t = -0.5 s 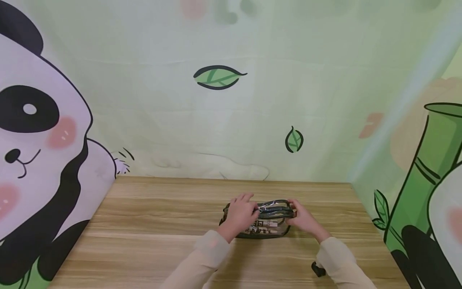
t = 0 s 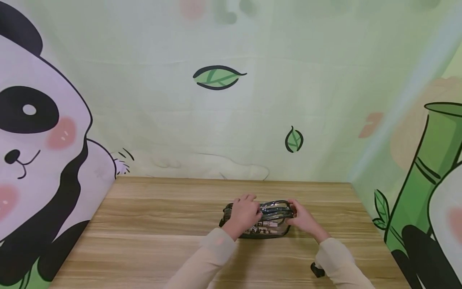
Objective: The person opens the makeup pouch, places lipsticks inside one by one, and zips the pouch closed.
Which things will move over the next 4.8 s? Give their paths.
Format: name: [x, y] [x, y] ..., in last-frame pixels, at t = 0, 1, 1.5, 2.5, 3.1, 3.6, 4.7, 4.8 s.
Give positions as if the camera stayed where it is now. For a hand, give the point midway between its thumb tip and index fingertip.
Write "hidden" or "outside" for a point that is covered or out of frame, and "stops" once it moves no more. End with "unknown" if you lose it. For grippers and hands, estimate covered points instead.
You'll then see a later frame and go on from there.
left hand: [254, 209] [254, 211] [257, 211] [250, 199] [244, 204] [243, 201] [227, 199] [227, 199]

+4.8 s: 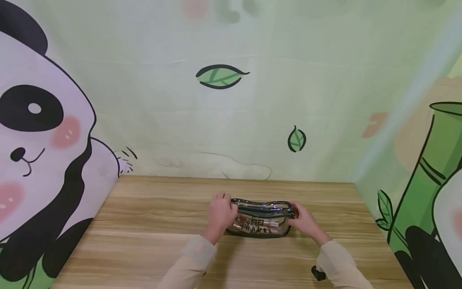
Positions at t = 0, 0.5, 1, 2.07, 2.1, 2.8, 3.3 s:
left hand: [229, 198] [224, 202] [217, 203] [218, 208] [218, 208] [219, 211] [220, 212]

